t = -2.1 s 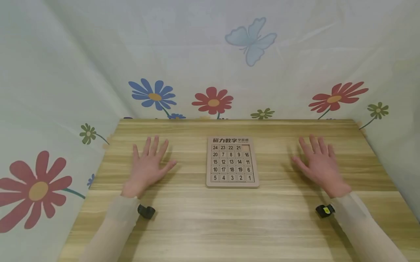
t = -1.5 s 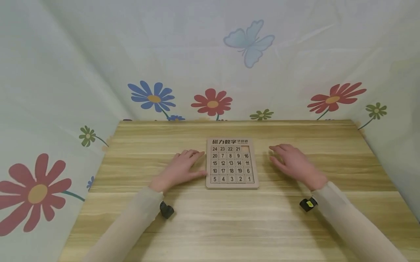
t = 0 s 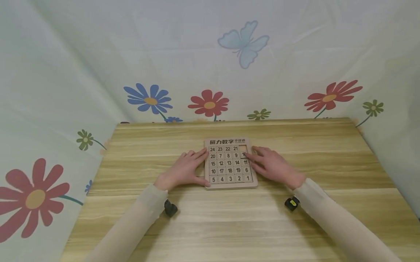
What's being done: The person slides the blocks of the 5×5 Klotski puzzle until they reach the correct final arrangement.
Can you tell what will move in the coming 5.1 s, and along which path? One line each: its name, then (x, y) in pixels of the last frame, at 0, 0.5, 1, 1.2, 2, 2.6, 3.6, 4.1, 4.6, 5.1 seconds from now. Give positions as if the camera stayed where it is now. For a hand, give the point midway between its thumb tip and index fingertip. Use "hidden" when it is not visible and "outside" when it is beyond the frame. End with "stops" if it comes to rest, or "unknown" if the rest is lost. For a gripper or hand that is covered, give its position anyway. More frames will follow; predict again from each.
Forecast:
right hand: (243, 158) (240, 154) (242, 159) (244, 165) (244, 166) (242, 161) (247, 177) (246, 176) (245, 174) (244, 170)

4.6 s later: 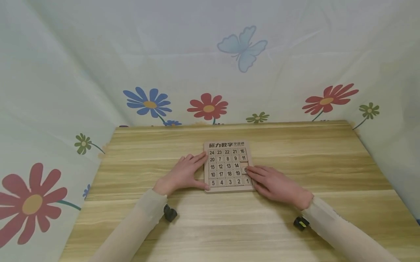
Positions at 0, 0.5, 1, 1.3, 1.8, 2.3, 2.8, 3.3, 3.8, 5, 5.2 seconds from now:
wooden number tile 1: (247, 181) (247, 181) (247, 181) (247, 181) (247, 180) (246, 175) stops
right hand: (245, 177) (243, 173) (244, 174) (247, 183) (247, 187) (246, 182) (245, 180) (239, 190) (244, 190) (231, 188) (232, 189)

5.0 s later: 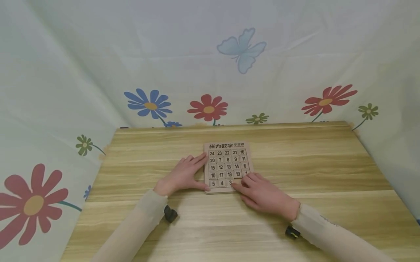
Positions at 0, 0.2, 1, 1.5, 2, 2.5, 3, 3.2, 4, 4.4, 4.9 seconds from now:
wooden number tile 4: (222, 183) (222, 183) (222, 183) (223, 184) (226, 183) (231, 183) hidden hidden hidden hidden hidden
wooden number tile 5: (213, 183) (213, 183) (213, 183) (213, 183) (213, 183) (213, 183) (213, 183) (213, 183) (220, 184) (222, 184) hidden
right hand: (231, 189) (232, 189) (239, 189) (224, 189) (225, 190) (232, 189) (221, 189) (216, 191) (221, 190) (223, 189) unknown

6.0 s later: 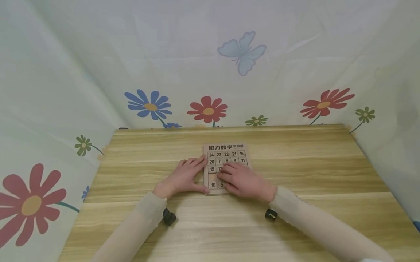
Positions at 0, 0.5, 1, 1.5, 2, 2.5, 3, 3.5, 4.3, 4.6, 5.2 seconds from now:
wooden number tile 15: (212, 169) (212, 170) (213, 172) (213, 177) stops
wooden number tile 20: (212, 162) (212, 162) (212, 162) (212, 162) (212, 162) (211, 163) (212, 167) stops
right hand: (215, 179) (213, 171) (213, 175) (215, 181) (214, 167) (210, 166) (210, 171) (212, 171) (211, 158) (211, 159) (211, 163)

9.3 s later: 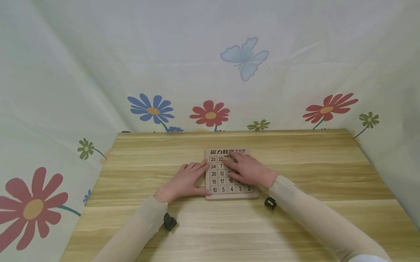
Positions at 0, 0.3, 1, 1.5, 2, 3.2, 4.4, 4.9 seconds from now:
right hand: (220, 166) (222, 166) (236, 165) (231, 166) (228, 166) (237, 164) (244, 172) (243, 166)

